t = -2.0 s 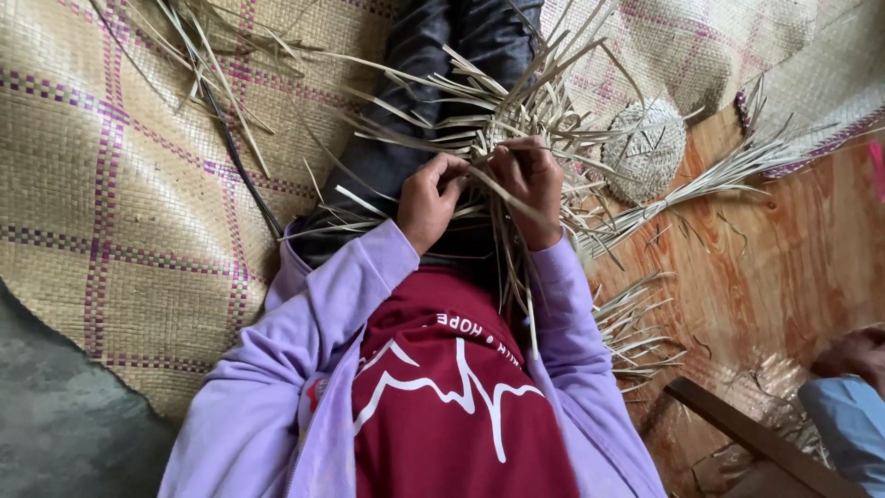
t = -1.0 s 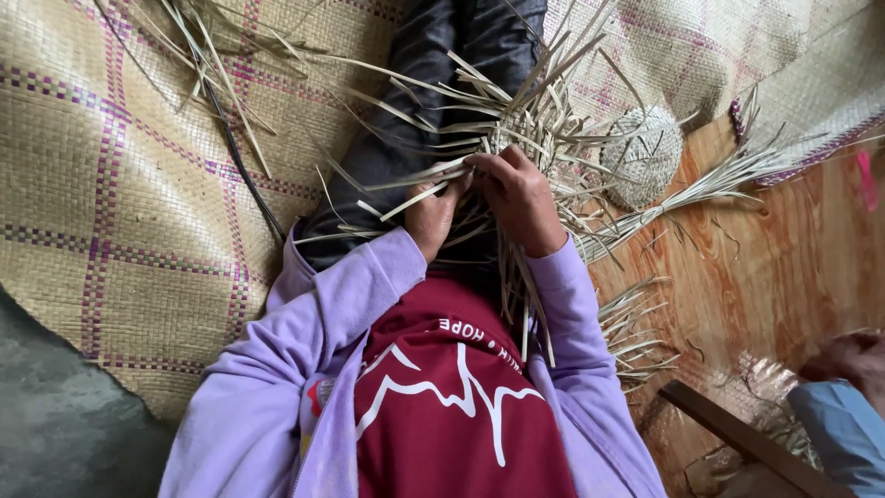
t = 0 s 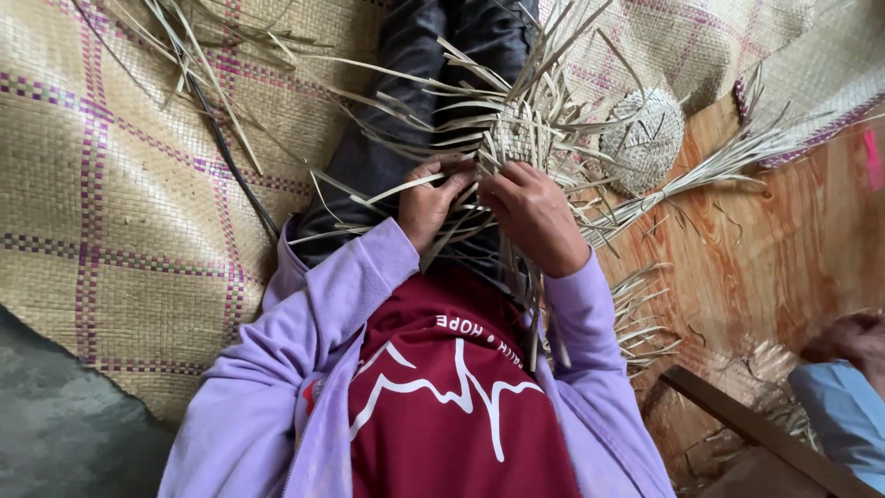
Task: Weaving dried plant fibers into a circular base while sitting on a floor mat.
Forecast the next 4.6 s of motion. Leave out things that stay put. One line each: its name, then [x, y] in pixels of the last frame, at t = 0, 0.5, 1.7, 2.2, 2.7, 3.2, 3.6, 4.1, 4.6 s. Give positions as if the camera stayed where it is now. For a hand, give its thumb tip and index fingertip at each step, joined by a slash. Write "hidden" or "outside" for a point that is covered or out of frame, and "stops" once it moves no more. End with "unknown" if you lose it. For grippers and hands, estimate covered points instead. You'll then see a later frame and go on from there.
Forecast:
right hand: [480, 193]/[482, 192] [500, 228]/[500, 226] [471, 174]/[476, 163] [484, 168]/[485, 157] [490, 218]/[489, 222] [481, 164]/[480, 162] [480, 160]/[479, 149] [486, 173]/[479, 172] [525, 169]/[486, 196]

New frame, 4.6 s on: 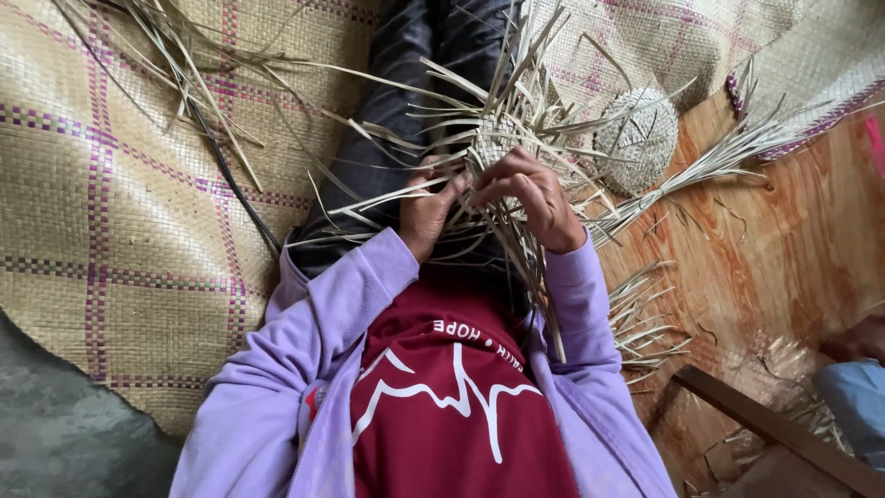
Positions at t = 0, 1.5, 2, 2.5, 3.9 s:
left hand: [473, 176]/[460, 163] [471, 165]/[469, 165] [466, 149]/[465, 144] [280, 102]/[196, 88] [443, 161]/[447, 163]
right hand: [512, 175]/[477, 204] [652, 265]/[653, 282] [460, 194]/[482, 177] [478, 188]/[493, 181] [468, 191]/[486, 184]

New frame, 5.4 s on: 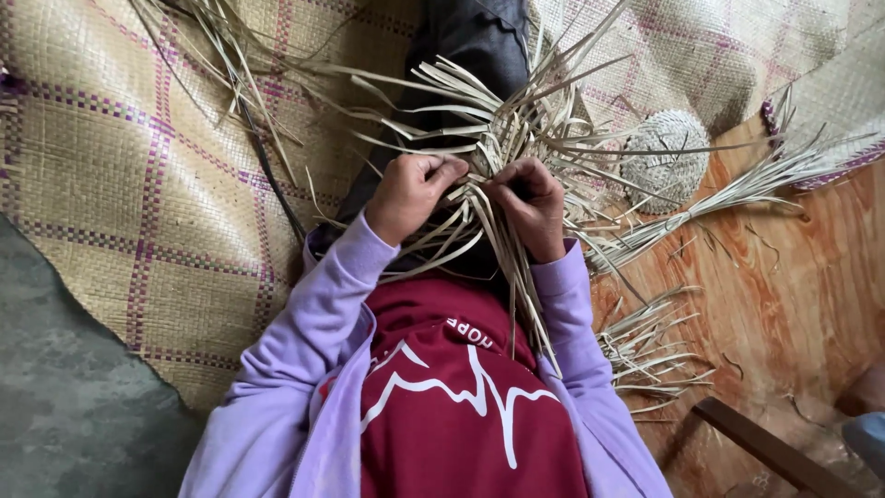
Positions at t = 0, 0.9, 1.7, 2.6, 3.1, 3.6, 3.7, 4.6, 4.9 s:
left hand: [465, 164]/[469, 173] [472, 176]/[475, 180] [460, 182]/[462, 179] [457, 185]/[461, 185] [457, 142]/[463, 146] [424, 205]/[415, 192] [420, 177]/[425, 209] [456, 166]/[460, 169] [459, 165]/[463, 160]
right hand: [483, 188]/[497, 181] [477, 192]/[488, 185] [476, 210]/[489, 208] [478, 203]/[488, 203] [480, 210]/[488, 208] [473, 215]/[487, 211] [472, 226]/[488, 221] [467, 197]/[482, 184] [489, 178]/[467, 161]

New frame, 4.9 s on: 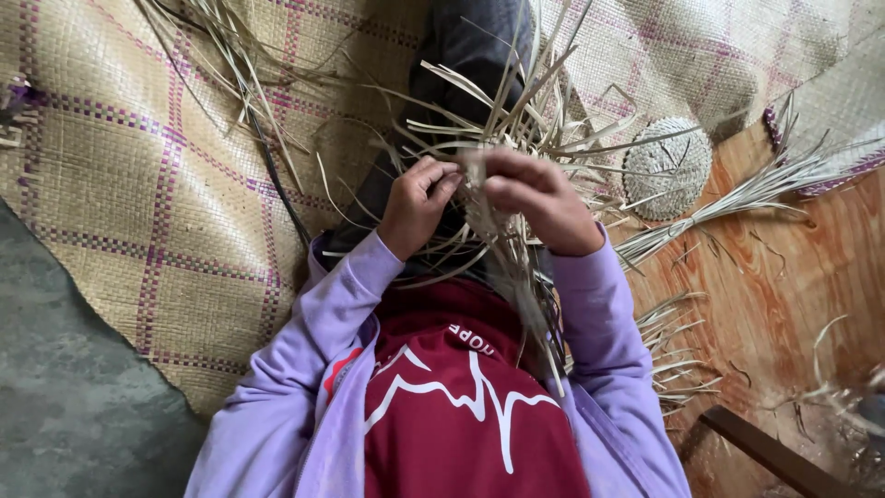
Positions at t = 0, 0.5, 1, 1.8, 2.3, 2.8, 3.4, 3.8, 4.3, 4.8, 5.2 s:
left hand: [458, 175]/[463, 170] [465, 183]/[456, 171] [417, 161]/[413, 136] [456, 187]/[458, 179] [457, 183]/[459, 179] [457, 167]/[450, 173] [466, 175]/[456, 170] [456, 175]/[451, 170] [471, 186]/[470, 175] [456, 179]/[457, 166] [467, 188]/[459, 174]
right hand: [487, 186]/[465, 170] [471, 177]/[464, 165] [476, 187]/[476, 182] [487, 226]/[463, 219] [459, 195]/[458, 177] [482, 160]/[489, 147] [462, 192]/[459, 160] [516, 174]/[544, 179] [483, 169]/[483, 157] [479, 210]/[480, 217] [476, 225]/[484, 220]

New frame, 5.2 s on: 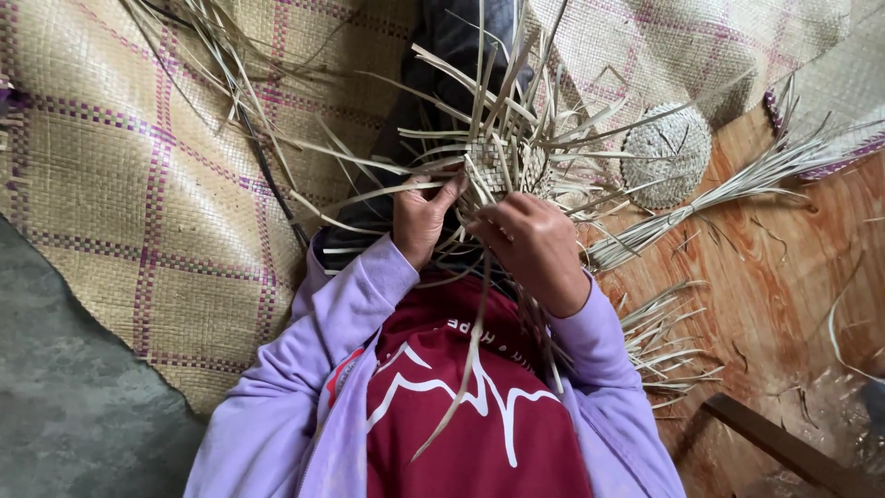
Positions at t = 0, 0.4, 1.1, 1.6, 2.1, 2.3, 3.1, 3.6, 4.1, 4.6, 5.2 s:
unfinished woven straw base with loose strands: [506, 169] [510, 164] [510, 161] [506, 164] [509, 166] [514, 164] [528, 169] [522, 169] [517, 164] [519, 165] [525, 166]
left hand: [469, 181]/[461, 166] [469, 184]/[460, 170] [468, 164]/[473, 158] [462, 166]/[466, 163] [477, 170]/[470, 159] [473, 174]/[465, 163] [478, 167]/[479, 158] [486, 161]/[469, 150] [486, 157]/[479, 151] [487, 161]/[490, 152] [490, 154]/[484, 145]
right hand: [479, 219]/[487, 214] [479, 197]/[461, 190] [491, 151]/[500, 129] [474, 208]/[467, 209] [483, 181]/[491, 178] [468, 179]/[470, 170] [507, 149]/[518, 131] [479, 189]/[489, 160] [478, 175]/[485, 138] [509, 149]/[514, 142] [483, 185]/[500, 136]

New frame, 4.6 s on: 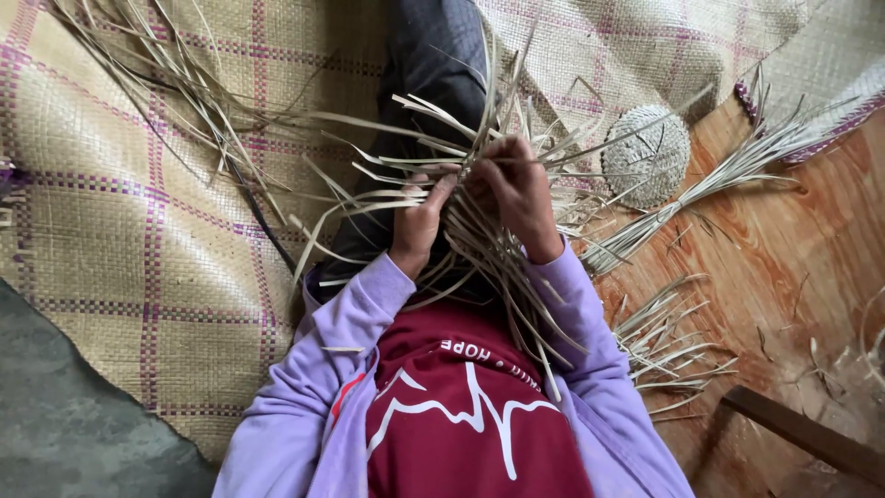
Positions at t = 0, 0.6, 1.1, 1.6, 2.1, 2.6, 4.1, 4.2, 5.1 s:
unfinished woven straw base with loose strands: [492, 177] [497, 177] [493, 182] [490, 182] [488, 193] [497, 195] [504, 200] stops
left hand: [461, 178]/[463, 168] [462, 171]/[455, 164] [455, 174]/[464, 164] [450, 168]/[449, 171] [477, 181]/[461, 170] [432, 158]/[436, 169] [444, 207]/[446, 194] [450, 206]/[460, 191] [469, 189]/[461, 195]
right hand: [479, 163]/[483, 157] [461, 200]/[468, 153] [472, 175]/[484, 169] [470, 195]/[469, 185] [468, 229]/[478, 199] [496, 222]/[484, 208] [495, 227]/[505, 232] [493, 229]/[504, 234] [486, 246]/[498, 250]

